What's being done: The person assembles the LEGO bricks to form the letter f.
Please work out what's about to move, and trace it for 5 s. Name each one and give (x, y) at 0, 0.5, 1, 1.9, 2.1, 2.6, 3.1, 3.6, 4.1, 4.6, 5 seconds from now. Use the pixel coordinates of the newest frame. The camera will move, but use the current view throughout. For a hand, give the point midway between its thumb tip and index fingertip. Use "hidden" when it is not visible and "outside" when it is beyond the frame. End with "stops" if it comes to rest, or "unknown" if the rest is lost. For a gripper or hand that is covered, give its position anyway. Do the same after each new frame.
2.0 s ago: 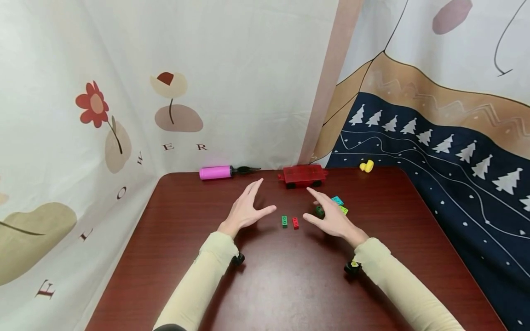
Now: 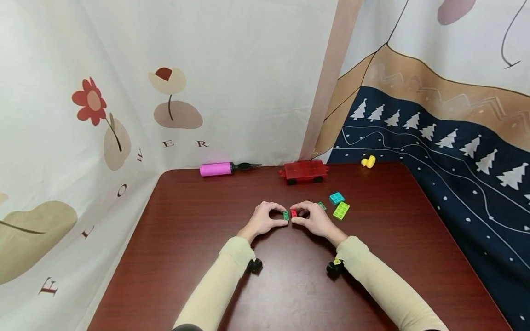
right hand: (284, 215) (278, 214) (277, 214) (276, 215) (276, 215) (285, 213) (327, 203) (335, 210) (333, 213) (333, 216) (332, 218)

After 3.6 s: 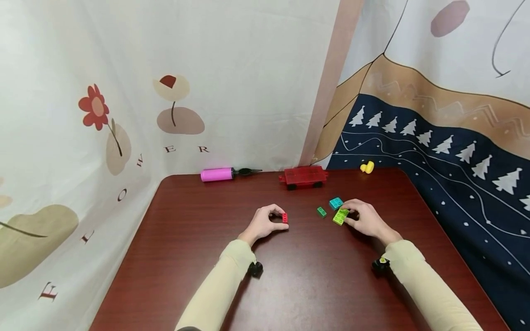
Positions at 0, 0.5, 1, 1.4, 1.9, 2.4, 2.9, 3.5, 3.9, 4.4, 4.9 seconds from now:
lime green LEGO plate: (340, 216) (340, 217) (342, 219) (343, 220) (336, 212) (317, 209) (298, 212) (291, 216) stops
right hand: (335, 214) (333, 218) (333, 221) (332, 222) (322, 213) (305, 210) (287, 213) (280, 217) (278, 217) stops

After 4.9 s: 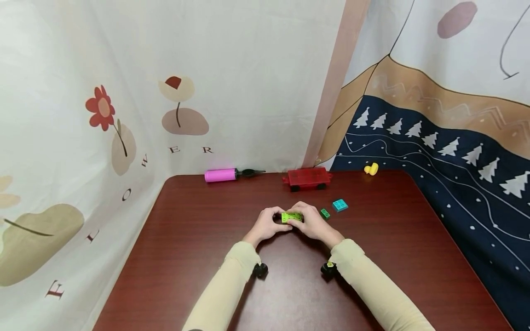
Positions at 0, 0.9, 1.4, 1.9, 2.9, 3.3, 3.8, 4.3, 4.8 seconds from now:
small green LEGO brick: (325, 213) (325, 213) (325, 213) (325, 213) (325, 214) (321, 213) (307, 207) (293, 211) (291, 213)
right hand: (279, 218) (280, 217) (281, 216) (303, 207) (315, 215) (312, 215) (298, 208) (283, 213) (280, 214)

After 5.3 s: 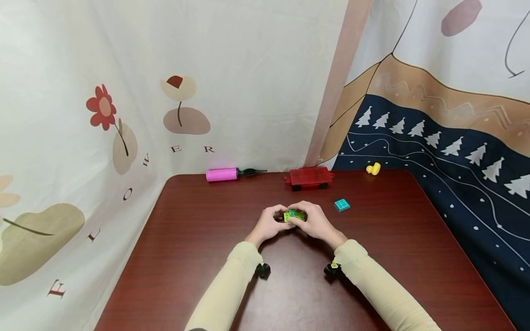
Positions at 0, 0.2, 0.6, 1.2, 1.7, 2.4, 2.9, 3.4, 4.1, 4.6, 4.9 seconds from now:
turquoise square LEGO brick: (342, 205) (342, 205) (342, 205) (342, 205) (342, 205) (342, 205) (342, 205) (342, 205) (342, 205) (336, 201) (326, 201)
right hand: (280, 214) (280, 214) (281, 214) (281, 215) (281, 214) (281, 214) (292, 207) (332, 197) (332, 205) (325, 202) (312, 201)

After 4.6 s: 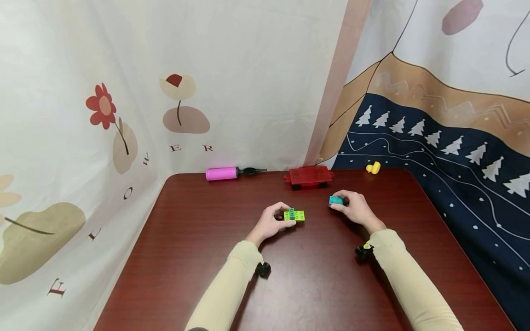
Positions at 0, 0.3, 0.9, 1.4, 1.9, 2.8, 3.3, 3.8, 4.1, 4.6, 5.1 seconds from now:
turquoise square LEGO brick: (336, 200) (326, 200) (300, 206) (297, 209) (296, 209) (297, 209) (296, 209) (296, 210) (296, 209) (298, 205) (299, 202)
right hand: (325, 201) (312, 201) (289, 208) (284, 209) (283, 210) (283, 210) (282, 211) (281, 211) (282, 209) (284, 205) (287, 200)

